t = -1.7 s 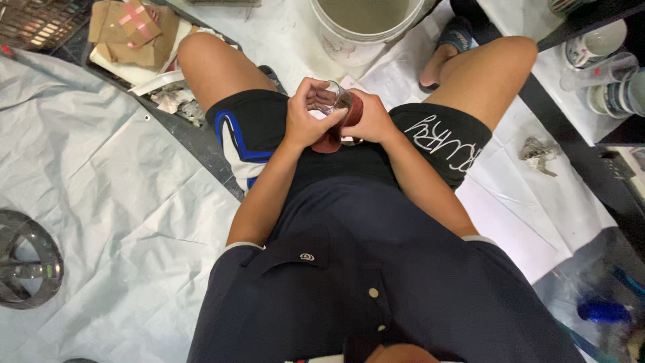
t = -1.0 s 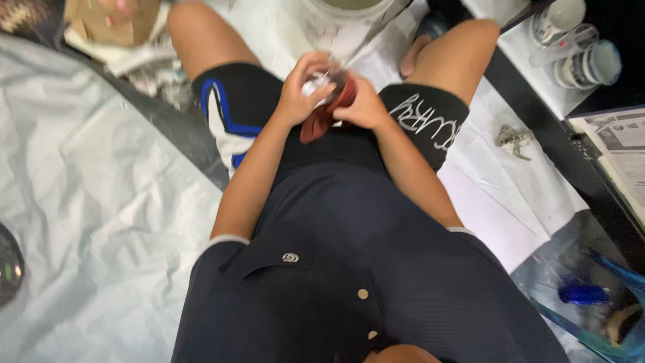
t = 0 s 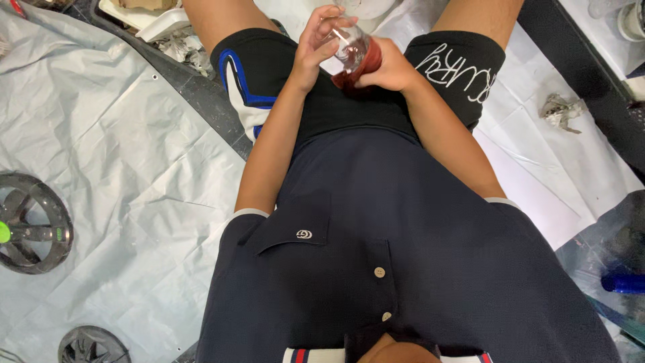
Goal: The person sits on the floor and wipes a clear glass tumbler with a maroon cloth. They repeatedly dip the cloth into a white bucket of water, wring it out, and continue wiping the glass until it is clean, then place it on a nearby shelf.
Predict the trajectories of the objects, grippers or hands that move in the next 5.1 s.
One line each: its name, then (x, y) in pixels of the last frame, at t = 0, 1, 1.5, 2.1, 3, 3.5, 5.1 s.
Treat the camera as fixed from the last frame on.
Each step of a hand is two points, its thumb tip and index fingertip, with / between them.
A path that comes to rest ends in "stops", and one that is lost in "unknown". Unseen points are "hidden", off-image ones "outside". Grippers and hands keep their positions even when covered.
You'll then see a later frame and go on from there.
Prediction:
maroon cloth: (365, 63) (361, 52) (344, 16) (361, 19) (356, 35) (345, 37) outside
clear glass tumbler: (346, 44) (310, 15) (328, 20) (336, 33) (341, 41) (337, 48) outside
left hand: (337, 43)/(339, 11) (327, 20)/outside (344, 41)/(319, 1) (347, 50)/(330, 11) (344, 62)/(336, 23) (346, 71)/(349, 35) outside
right hand: (357, 85)/(351, 56) (363, 47)/(361, 46) (354, 49)/(353, 24) (385, 4)/outside (359, 57)/(348, 40) (343, 66)/(343, 40) outside

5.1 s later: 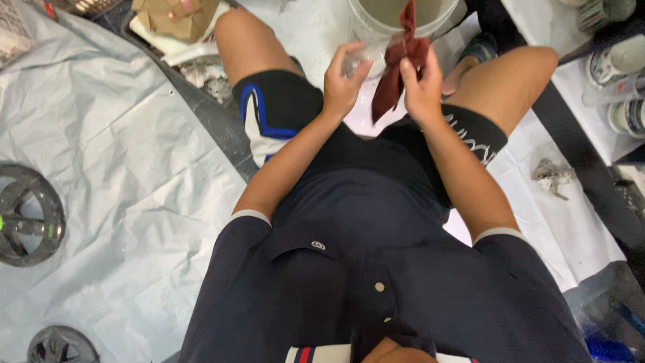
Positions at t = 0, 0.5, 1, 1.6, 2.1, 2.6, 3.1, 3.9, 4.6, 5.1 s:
maroon cloth: (400, 63) (461, 3) (441, 2) (352, 47) (351, 90) (352, 87) (368, 77) (336, 52) outside outside
clear glass tumbler: (367, 58) (373, 7) outside (339, 48) (350, 80) (329, 79) (336, 74) outside outside hidden
right hand: (404, 61)/(410, 40) (482, 4)/outside (460, 2)/outside (359, 68)/(361, 44) (352, 105)/(342, 87) (354, 108)/(344, 85) (358, 90)/(363, 65) (346, 78)/(343, 58) outside outside

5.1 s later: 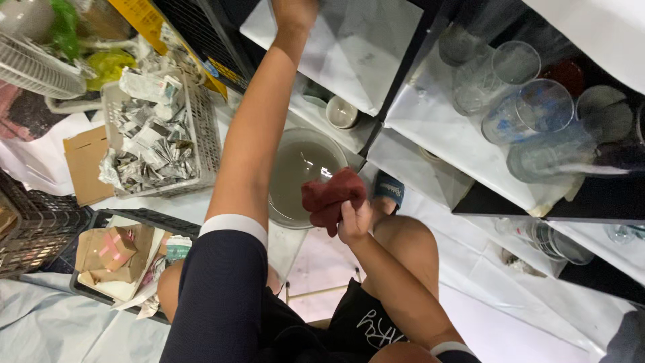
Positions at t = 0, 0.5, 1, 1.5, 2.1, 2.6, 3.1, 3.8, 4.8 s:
maroon cloth: (333, 199) (350, 188) (392, 191) (427, 209) (408, 198) (362, 180) (316, 274) (328, 285) (342, 231)
clear glass tumbler: (494, 79) (494, 79) (494, 79) (368, 128) (290, 159) (297, 177) (285, 299) (313, 286) (296, 294)
left hand: outside (324, 49)/(302, 30) (488, 94)/(479, 81) unknown
right hand: (349, 205)/(348, 188) (370, 198)/(367, 181) (416, 204)/(399, 184) (455, 221)/(427, 197) (446, 199)/(419, 178) (393, 176)/(366, 158) (318, 297)/(326, 253) (323, 303)/(319, 280) (336, 231)/(325, 221)

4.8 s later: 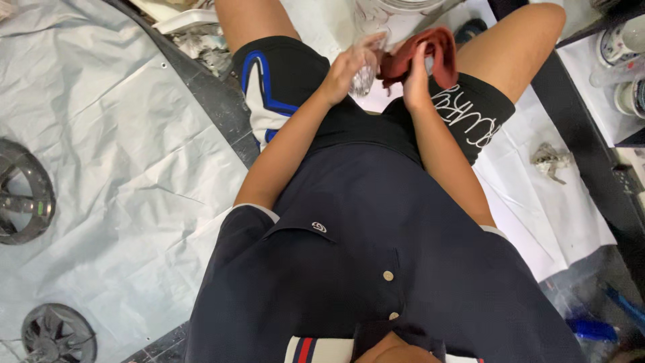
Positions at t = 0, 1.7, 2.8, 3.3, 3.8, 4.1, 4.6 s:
maroon cloth: (423, 55) (408, 55) (387, 77) (404, 71) (407, 78) (408, 70) (405, 71)
clear glass tumbler: (367, 63) (354, 53) (380, 59) (389, 60) (391, 61) (390, 52) (383, 45)
left hand: (358, 52)/(374, 65) (366, 61)/(361, 48) (378, 71)/(375, 40) (376, 50)/(377, 52) (382, 77)/(387, 42) (383, 74)/(377, 29) (380, 52)/(383, 40)
right hand: (422, 46)/(411, 37) (409, 51)/(395, 54) (387, 71)/(379, 72) (391, 80)/(391, 72) (399, 75)/(397, 72) (407, 68)/(403, 67) (407, 67)/(403, 63)

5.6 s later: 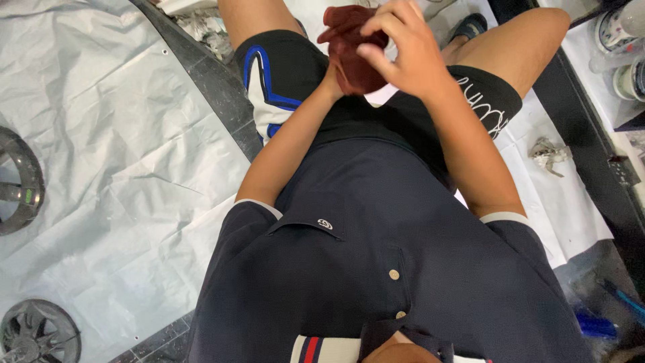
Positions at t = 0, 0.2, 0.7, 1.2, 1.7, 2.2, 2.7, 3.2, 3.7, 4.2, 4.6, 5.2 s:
maroon cloth: (354, 48) (358, 57) (368, 71) (383, 71) (412, 68) (410, 82) (419, 81) (411, 72) (413, 80) (408, 71) (422, 66) (413, 77)
clear glass tumbler: hidden hidden hidden (369, 89) (390, 58) (393, 76) (397, 76) (375, 84) (389, 71) (388, 49) (390, 75) (388, 77)
left hand: (364, 40)/(379, 23) (365, 39)/(386, 30) (372, 60)/(382, 51) (379, 60)/(379, 36) (382, 44)/(387, 55) (390, 85)/(392, 71) (398, 89)/(403, 54) (376, 56)/(378, 83) (389, 77)/(391, 42) (391, 57)/(391, 20) (395, 67)/(380, 81) (395, 54)/(384, 72)
right hand: (362, 53)/(364, 32) (363, 50)/(367, 25) (380, 31)/(374, 37) (410, 38)/(406, 36) (421, 62)/(434, 50) (439, 56)/(434, 56) (452, 53)/(434, 53) (416, 73)/(430, 62) (436, 51)/(425, 49) (418, 67)/(432, 51) (416, 79)/(429, 55) (433, 51)/(436, 49)

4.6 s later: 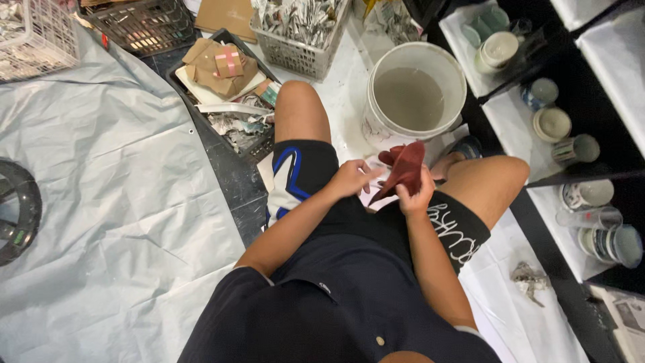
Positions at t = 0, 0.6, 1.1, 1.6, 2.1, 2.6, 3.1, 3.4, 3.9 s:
clear glass tumbler: (378, 173) (377, 175) (382, 164) (381, 160) (377, 171) (381, 161) (379, 164) (378, 166) (392, 159)
left hand: (381, 168)/(370, 177) (381, 159)/(373, 171) (385, 173)/(373, 155) (368, 147)/(378, 157) (377, 160)/(379, 169) (382, 177)/(383, 147) (375, 155)/(380, 154) (378, 160)/(378, 157) (390, 172)/(396, 145)
right hand: (398, 178)/(407, 162) (410, 160)/(412, 159) (415, 158)/(412, 165) (413, 164)/(415, 157) (412, 163)/(407, 158) (422, 157)/(406, 154) (418, 161)/(414, 152) (414, 162)/(410, 155) (423, 155)/(401, 158)

